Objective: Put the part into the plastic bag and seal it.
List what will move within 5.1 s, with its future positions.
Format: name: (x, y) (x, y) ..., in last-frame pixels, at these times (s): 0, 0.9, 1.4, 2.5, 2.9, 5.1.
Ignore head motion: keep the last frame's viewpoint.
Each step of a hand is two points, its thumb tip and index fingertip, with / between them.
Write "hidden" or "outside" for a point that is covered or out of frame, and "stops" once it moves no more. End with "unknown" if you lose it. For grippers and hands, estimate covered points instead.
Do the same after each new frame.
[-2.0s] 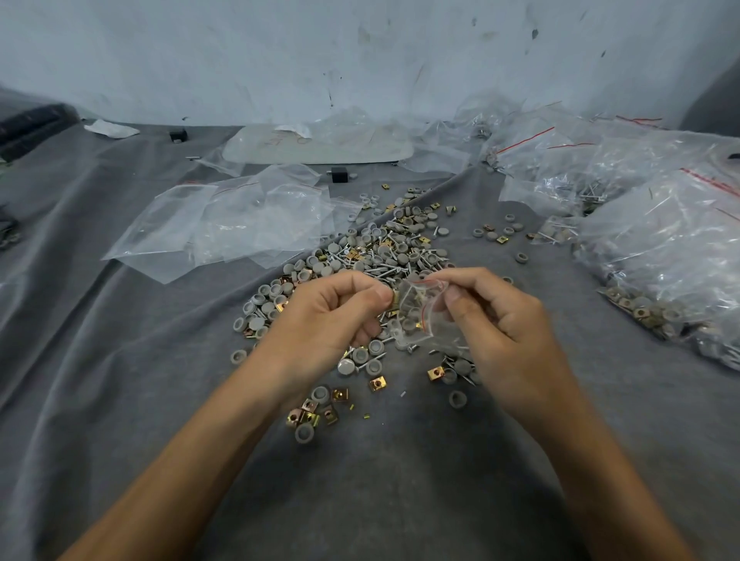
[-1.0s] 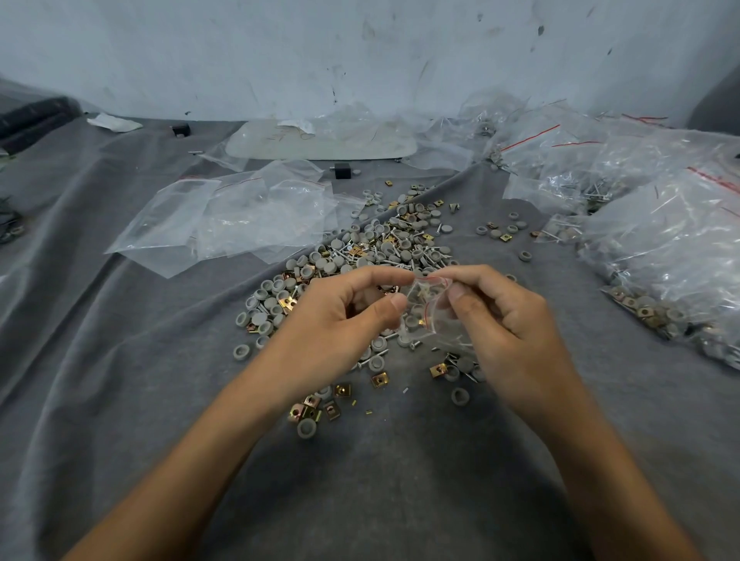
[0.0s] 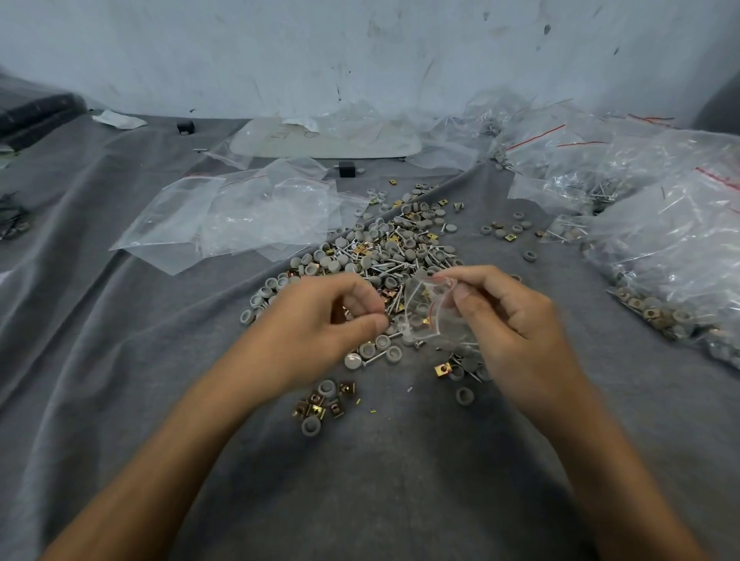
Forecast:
clear zip bag with red stripe: (439, 315) (510, 263) (434, 326) (419, 303) (432, 330) (701, 247)
left hand: (386, 322)/(384, 316) (390, 280)/(400, 262) (404, 292)/(411, 270) (415, 257)/(420, 264) (431, 272)/(441, 275) unknown
right hand: (456, 287)/(435, 278) (546, 227)/(534, 216) (453, 278)/(429, 275) (424, 273)/(422, 260) (436, 289)/(449, 286) outside

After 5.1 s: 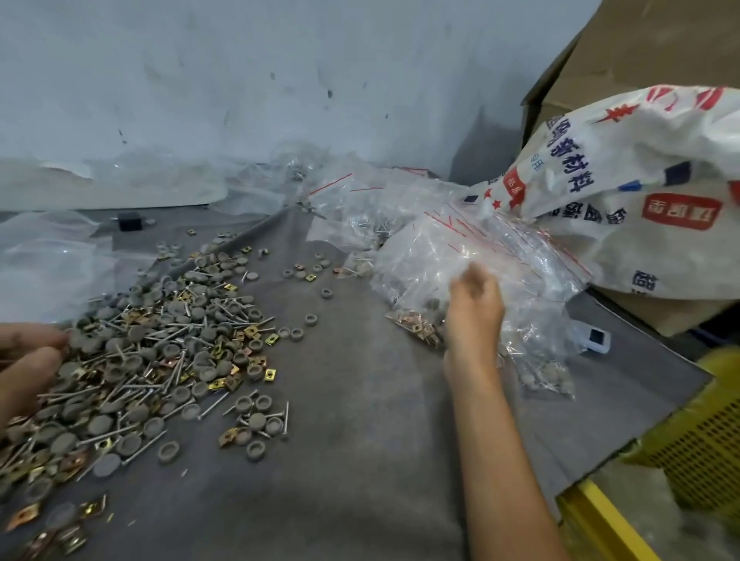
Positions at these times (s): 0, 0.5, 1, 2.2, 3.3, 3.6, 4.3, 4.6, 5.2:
clear zip bag with red stripe: (46, 260) (46, 260) outside (96, 385) (111, 495) (162, 489) (174, 436) (233, 361) (312, 348)
right hand: (458, 279)/(477, 257) (423, 285)/(449, 267) (277, 332)/(265, 329) (192, 311)/(138, 331) (81, 491)/(111, 484) (117, 398)/(168, 433) (134, 355)/(142, 324) (218, 286)/(217, 259) (250, 321)/(255, 281)

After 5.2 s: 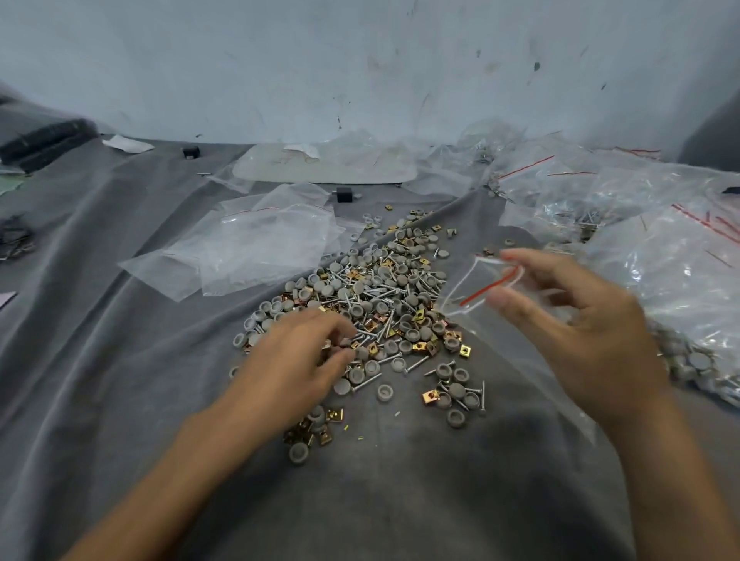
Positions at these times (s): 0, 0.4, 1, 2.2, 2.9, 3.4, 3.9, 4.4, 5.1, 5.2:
clear zip bag with red stripe: (515, 335) (483, 348) (467, 348) (463, 350) (476, 332) (468, 346) (472, 339) (459, 359) (479, 341) (478, 342)
round grey cap: (384, 392) (384, 392) (384, 392) (384, 392) (384, 392) (384, 392) (387, 395) (414, 308) hidden hidden
round grey cap: (342, 386) (342, 386) (342, 386) (342, 386) (351, 405) (382, 332) hidden hidden hidden hidden
left hand: (356, 350)/(357, 334) (385, 370)/(375, 357) (384, 376)/(391, 364) (427, 338)/(417, 327) (362, 407)/(362, 391) (386, 343)/(386, 335) (398, 381)/(404, 378) (413, 310)/(425, 291) (395, 366)/(403, 347) (391, 357)/(400, 345)
right hand: (497, 294)/(498, 256) (461, 325)/(454, 281) (460, 348)/(446, 295) (448, 354)/(434, 304) (482, 316)/(473, 272) (457, 336)/(452, 291) (473, 327)/(463, 284) (449, 353)/(432, 306) (479, 326)/(467, 284) (479, 329)/(465, 286)

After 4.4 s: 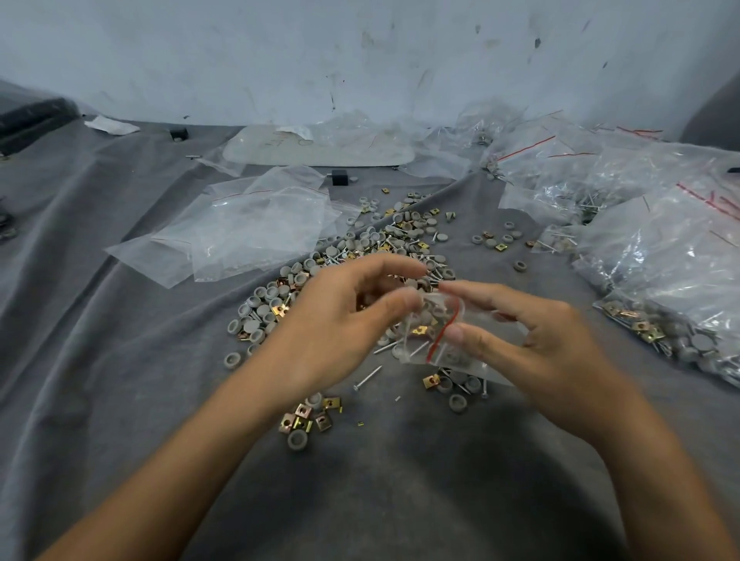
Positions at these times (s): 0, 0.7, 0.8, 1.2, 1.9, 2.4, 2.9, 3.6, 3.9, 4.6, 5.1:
clear zip bag with red stripe: (462, 342) (484, 323) (483, 324) (476, 326) (480, 326) (482, 325) (481, 327) (473, 332) (471, 333) (480, 328) (474, 335)
left hand: (415, 293)/(427, 273) (395, 351)/(402, 332) (390, 342)/(400, 330) (367, 322)/(368, 313) (411, 296)/(410, 292) (411, 347)/(392, 319) (380, 328)/(371, 322) (414, 312)/(405, 314) (423, 310)/(416, 309) (393, 266)/(415, 274) unknown
right hand: (453, 336)/(434, 288) (484, 308)/(471, 264) (484, 310)/(469, 267) (480, 315)/(465, 271) (484, 308)/(472, 266) (487, 306)/(474, 263) (485, 307)/(471, 265) (474, 315)/(458, 273) (470, 315)/(457, 274) (484, 300)/(474, 266) unknown

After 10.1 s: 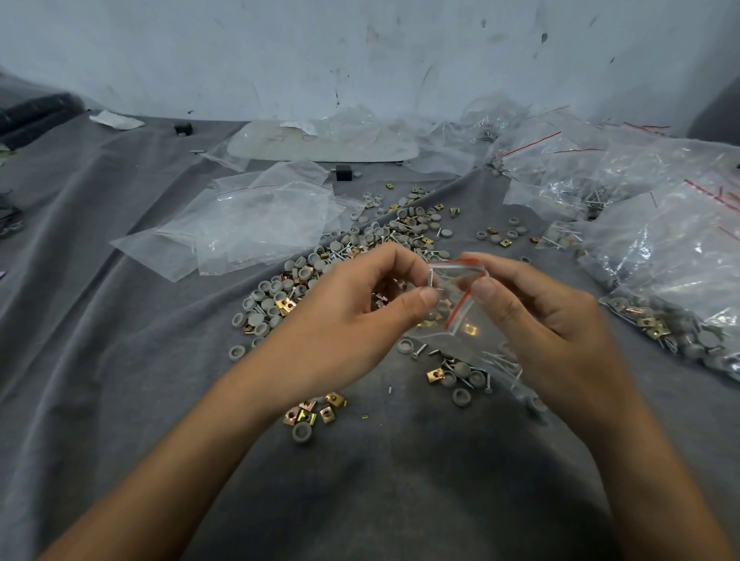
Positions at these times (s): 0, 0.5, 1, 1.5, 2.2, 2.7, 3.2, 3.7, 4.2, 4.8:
clear zip bag with red stripe: (472, 331) (515, 310) (522, 307) (515, 309) (481, 324) (470, 333) (468, 336) (498, 314) stops
square brass clip nut: (435, 375) (435, 375) (435, 375) (435, 375) (435, 375) (435, 375) (435, 375) (435, 375) (430, 372) (405, 374)
left hand: (435, 294)/(434, 292) (345, 318)/(347, 318) (344, 335)/(343, 334) (380, 341)/(367, 329) (390, 271)/(385, 289) (419, 275)/(439, 270) (431, 309)/(426, 282) (431, 355)/(413, 348) (454, 376)/(442, 347) (402, 366)/(421, 357)
right hand: (481, 281)/(461, 256) (569, 234)/(543, 222) (579, 232)/(550, 222) (574, 237)/(544, 226) (506, 272)/(481, 249) (486, 282)/(460, 260) (482, 285)/(456, 265) (543, 251)/(518, 232) (539, 256)/(509, 236) (534, 255)/(505, 237)

